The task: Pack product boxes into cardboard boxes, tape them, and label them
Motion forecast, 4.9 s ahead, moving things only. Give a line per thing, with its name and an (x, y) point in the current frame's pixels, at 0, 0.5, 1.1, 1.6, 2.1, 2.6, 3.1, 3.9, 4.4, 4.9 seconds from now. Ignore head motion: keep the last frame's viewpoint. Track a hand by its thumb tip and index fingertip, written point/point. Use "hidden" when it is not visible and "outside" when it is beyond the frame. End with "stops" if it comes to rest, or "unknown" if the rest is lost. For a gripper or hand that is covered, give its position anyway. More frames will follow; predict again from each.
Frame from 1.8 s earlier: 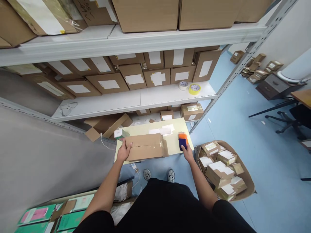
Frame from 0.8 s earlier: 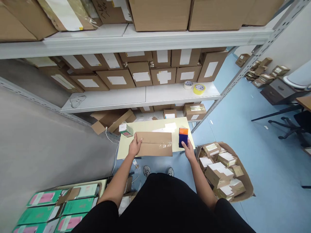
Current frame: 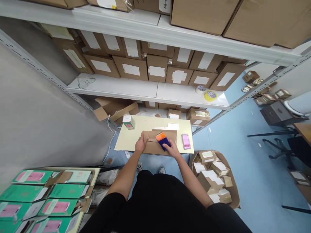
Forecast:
brown cardboard shipping box: (158, 142) (151, 144) (153, 143) (153, 144) (153, 145) (153, 145) (153, 144) (152, 144) (152, 143) (155, 143)
orange and blue tape dispenser: (163, 140) (158, 141) (160, 141) (160, 142) (151, 141) (143, 141) (142, 142) (143, 143) (172, 146) (185, 150)
left hand: (147, 137)/(142, 132) (141, 138)/(135, 132) (144, 136)/(141, 129) (152, 133)/(153, 133) (135, 134)/(136, 136) (130, 140)/(132, 142) (136, 141)/(133, 141) (136, 139)/(138, 140) stops
right hand: (164, 144)/(165, 144) (158, 144)/(159, 145) (160, 144)/(160, 143) (160, 144)/(159, 144) (151, 139)/(154, 141) (142, 140)/(149, 140) (141, 140)/(148, 140) (143, 141)/(150, 140) (170, 145)/(178, 146) (182, 148)/(189, 150)

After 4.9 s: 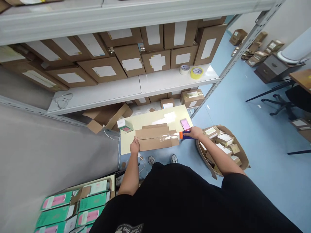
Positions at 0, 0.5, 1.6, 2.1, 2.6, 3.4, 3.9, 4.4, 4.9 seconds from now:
brown cardboard shipping box: (155, 137) (154, 137) (151, 136) (151, 137) (150, 143) (152, 130) (150, 128) (153, 127) (152, 131)
orange and blue tape dispenser: (185, 135) (174, 140) (179, 132) stops
left hand: (137, 138)/(138, 140) (136, 139)/(137, 140) (133, 140)/(134, 141) (134, 139)/(135, 141) (120, 138)/(126, 141) (141, 143)/(138, 138) (143, 142)/(137, 139) (130, 143)/(124, 135) (146, 146)/(141, 140)
right hand: (182, 134)/(189, 133) (174, 139)/(177, 141) (162, 137)/(166, 130) (162, 137)/(163, 131) (168, 130)/(167, 127) (165, 134)/(165, 127) (168, 134)/(168, 126) (173, 129)/(172, 121) (167, 137)/(164, 130)

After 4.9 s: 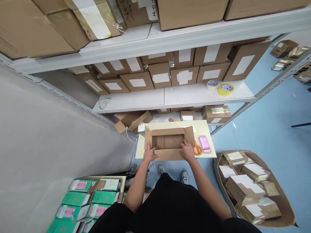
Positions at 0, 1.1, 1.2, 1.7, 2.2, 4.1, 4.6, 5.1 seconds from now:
brown cardboard shipping box: (168, 142) (160, 142) (158, 143) (152, 158) outside hidden hidden outside
left hand: (159, 156)/(156, 148) (159, 151)/(158, 150) (158, 152)/(157, 151) (155, 172)/(152, 174) (146, 232)/outside unknown
right hand: (182, 151)/(180, 144) (173, 130)/(175, 130) (172, 130)/(174, 130) (163, 134)/(160, 130) (130, 190)/(125, 186) outside outside outside

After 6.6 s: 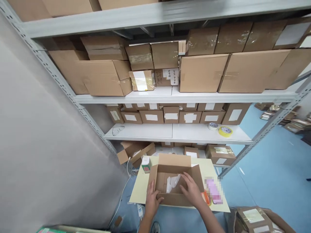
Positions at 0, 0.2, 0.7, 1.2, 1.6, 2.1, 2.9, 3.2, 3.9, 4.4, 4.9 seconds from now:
brown cardboard shipping box: (174, 181) (162, 177) (154, 174) (154, 174) (154, 174) (154, 174) (165, 176) (173, 179) outside hidden hidden
green and white product box: (146, 164) (146, 164) (148, 164) (143, 165) (138, 159) (166, 175) (173, 184) (176, 186) outside hidden hidden
bunch of white packing paper: (173, 183) (170, 180) (172, 177) (172, 177) (172, 177) (172, 177) (172, 177) (175, 177) (150, 221) outside outside
left hand: (160, 199)/(160, 195) (157, 196)/(157, 187) (143, 168)/(141, 159) (138, 165)/(139, 161) (126, 163)/(128, 154) (160, 180)/(154, 166) (159, 199)/(161, 188) unknown
right hand: (182, 186)/(180, 175) (172, 182)/(171, 172) (149, 160)/(151, 155) (138, 163)/(141, 157) (146, 158)/(151, 155) (172, 172)/(177, 168) (179, 188)/(182, 177) (183, 190)/(183, 175) (160, 222)/(156, 205) outside unknown

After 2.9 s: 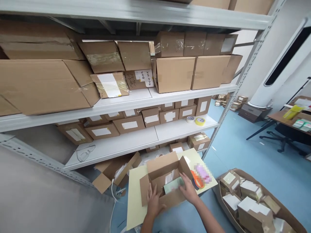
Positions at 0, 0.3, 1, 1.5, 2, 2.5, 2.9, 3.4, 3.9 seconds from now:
brown cardboard shipping box: (166, 181) (176, 181) outside hidden hidden hidden hidden hidden hidden
green and white product box: (173, 186) (178, 186) outside hidden hidden hidden hidden hidden hidden
bunch of white packing paper: (169, 177) (172, 178) outside outside hidden outside outside hidden hidden
right hand: (180, 186)/(179, 175) (185, 186)/(180, 173) (177, 231)/(167, 216) unknown

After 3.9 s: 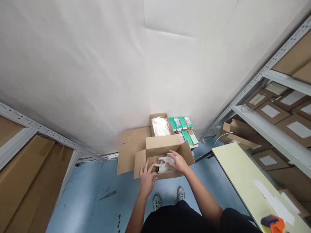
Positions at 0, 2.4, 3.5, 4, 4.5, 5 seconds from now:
brown cardboard shipping box: (164, 157) (256, 165) (260, 164) (255, 165) (254, 164) (251, 169)
orange and blue tape dispenser: (273, 224) (273, 224) (273, 224) (273, 224) (273, 224) (269, 214)
green and white product box: (165, 169) (256, 169) hidden hidden hidden hidden
bunch of white packing paper: (165, 162) (260, 168) (260, 165) (260, 165) hidden hidden
right hand: (170, 163)/(167, 157) (280, 196)/(293, 203) (264, 181)/(273, 190) (263, 181)/(278, 193) (264, 180)/(279, 189) (284, 211)/(294, 221)

